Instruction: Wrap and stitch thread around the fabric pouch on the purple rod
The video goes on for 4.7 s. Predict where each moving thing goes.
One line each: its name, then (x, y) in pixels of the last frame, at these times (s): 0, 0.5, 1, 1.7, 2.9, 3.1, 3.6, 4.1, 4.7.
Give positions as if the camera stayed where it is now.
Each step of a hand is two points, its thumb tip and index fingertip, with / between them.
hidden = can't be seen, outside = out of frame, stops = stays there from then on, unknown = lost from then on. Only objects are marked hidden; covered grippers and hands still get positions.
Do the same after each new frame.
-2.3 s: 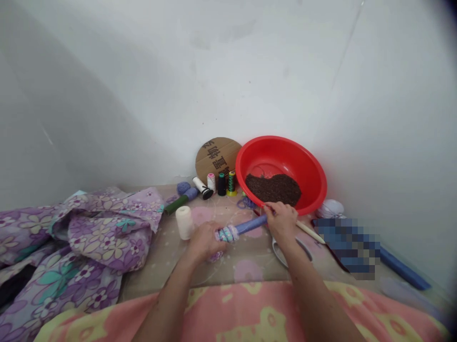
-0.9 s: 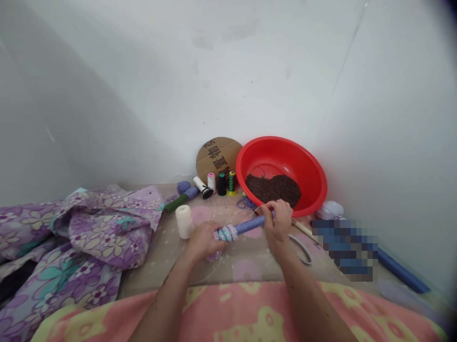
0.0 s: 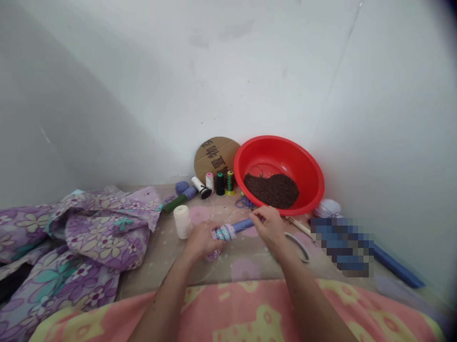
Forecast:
purple rod with floral fabric pouch: (239, 227) (231, 228) (232, 228) (236, 228) (230, 218) (230, 218) (229, 219) (228, 219) (225, 217)
needle with white thread: (250, 214) hidden hidden hidden (248, 238) (261, 224) hidden hidden (227, 228)
left hand: (223, 242)/(223, 231) (222, 243)/(221, 232) (222, 243)/(222, 231) (222, 242)/(222, 231) (219, 234)/(215, 225) (220, 235)/(215, 226) (218, 239)/(215, 225) (218, 237)/(216, 224) (216, 231)/(213, 230)
right hand: (251, 215)/(251, 218) (229, 232)/(229, 234) (232, 223)/(233, 226) (238, 217)/(238, 221) (249, 252)/(253, 253) (270, 245)/(264, 242) (303, 247)/(287, 269) unknown

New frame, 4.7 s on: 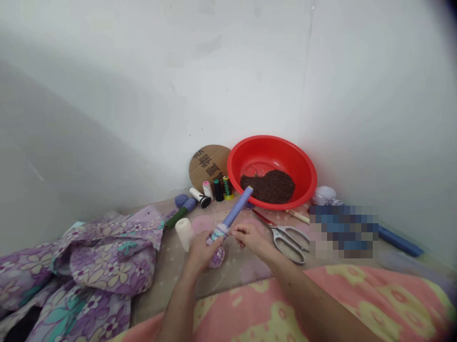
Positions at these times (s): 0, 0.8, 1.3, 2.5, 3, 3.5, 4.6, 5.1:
purple rod with floral fabric pouch: (227, 222) (227, 221) (226, 221) (227, 223) (227, 222) (227, 223) (226, 222) (234, 215)
needle with white thread: (230, 233) (224, 240) (223, 240) (225, 240) hidden hidden hidden hidden
left hand: (220, 237)/(217, 237) (219, 242)/(218, 234) (219, 241)/(218, 234) (219, 242)/(218, 234) (220, 243)/(219, 233) (221, 244)/(220, 234) (221, 246)/(216, 237) (226, 247)/(217, 237)
right hand: (231, 233)/(232, 238) (227, 245)/(221, 241) (228, 247)/(220, 240) (227, 243)/(224, 246) (226, 243)/(225, 246) (227, 244)/(226, 243) (221, 236)/(218, 235) (215, 235)/(215, 236)

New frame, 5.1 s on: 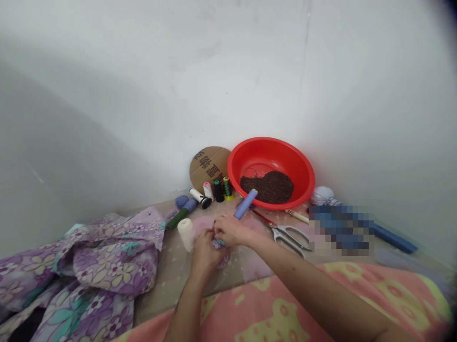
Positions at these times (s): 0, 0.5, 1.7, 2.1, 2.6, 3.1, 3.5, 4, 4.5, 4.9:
purple rod with floral fabric pouch: (236, 216) (239, 217) (234, 224) (227, 233) (235, 225) (227, 236) (234, 225) (229, 230) (231, 229) (226, 235)
needle with white thread: hidden hidden (228, 207) (233, 202) (239, 197) (234, 201) (230, 204) hidden hidden hidden
right hand: (217, 235)/(217, 236) (217, 234)/(215, 236) (231, 208)/(228, 209) (227, 232)/(226, 232) (244, 199)/(242, 201) (225, 225)/(224, 227) (234, 209)/(230, 206) (226, 221)/(224, 221) (234, 222)/(225, 219) (226, 228)/(225, 229)

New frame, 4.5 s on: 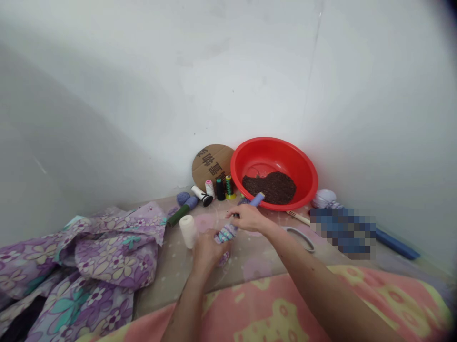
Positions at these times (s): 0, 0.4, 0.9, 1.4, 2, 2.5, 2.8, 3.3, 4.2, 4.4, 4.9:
purple rod with floral fabric pouch: (232, 227) (228, 233) (235, 225) (236, 224) (234, 225) (228, 233) (230, 235) (235, 225) (236, 223) stops
needle with white thread: hidden hidden (228, 201) (228, 199) (222, 201) (210, 209) (210, 210) (244, 198) (238, 228) (238, 227) (243, 222)
left hand: (228, 241)/(221, 235) (228, 240)/(220, 235) (229, 241)/(222, 235) (228, 241)/(222, 235) (228, 241)/(221, 235) (227, 239)/(221, 234) (225, 233)/(225, 235) (220, 228)/(225, 235) (220, 228)/(223, 231) (224, 230)/(224, 236) (241, 254)/(243, 255)
right hand: (236, 220)/(227, 218) (228, 226)/(226, 227) (232, 203)/(231, 204) (232, 200)/(231, 201) (225, 201)/(224, 204) (213, 208)/(213, 211) (213, 209)/(212, 211) (247, 202)/(242, 201) (241, 230)/(235, 229) (243, 230)/(236, 227) (248, 227)/(241, 221)

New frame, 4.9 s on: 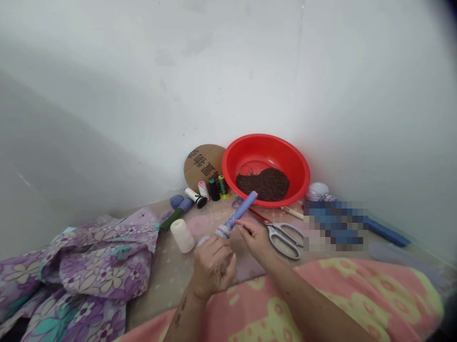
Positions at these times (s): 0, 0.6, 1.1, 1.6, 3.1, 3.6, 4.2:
needle with white thread: (235, 222) (230, 228) (224, 240) (268, 200) (223, 243) stops
left hand: (232, 256)/(234, 258) (217, 238)/(210, 230) (218, 243)/(213, 233) stops
right hand: (240, 227)/(233, 222) (235, 234)/(227, 229) (233, 243)/(223, 240) (267, 211)/(266, 203) (231, 248)/(221, 245) stops

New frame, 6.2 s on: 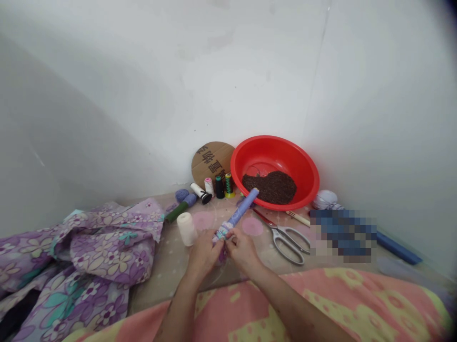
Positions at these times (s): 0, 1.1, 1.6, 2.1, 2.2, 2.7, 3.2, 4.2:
purple rod with floral fabric pouch: (232, 221) (234, 221) (234, 221) (234, 221) (233, 221) (225, 232) stops
needle with white thread: hidden (248, 212) hidden hidden hidden hidden (217, 212) hidden
left hand: (220, 239)/(220, 235) (216, 234)/(220, 233) (217, 230)/(220, 236) (227, 235)/(219, 233) (227, 237)/(218, 233) stops
right hand: (230, 242)/(224, 238) (252, 221)/(247, 210) (279, 244)/(261, 237) (258, 224)/(252, 224) (253, 222)/(245, 223) (223, 228)/(221, 230) (217, 206)/(215, 212) (227, 231)/(224, 231)

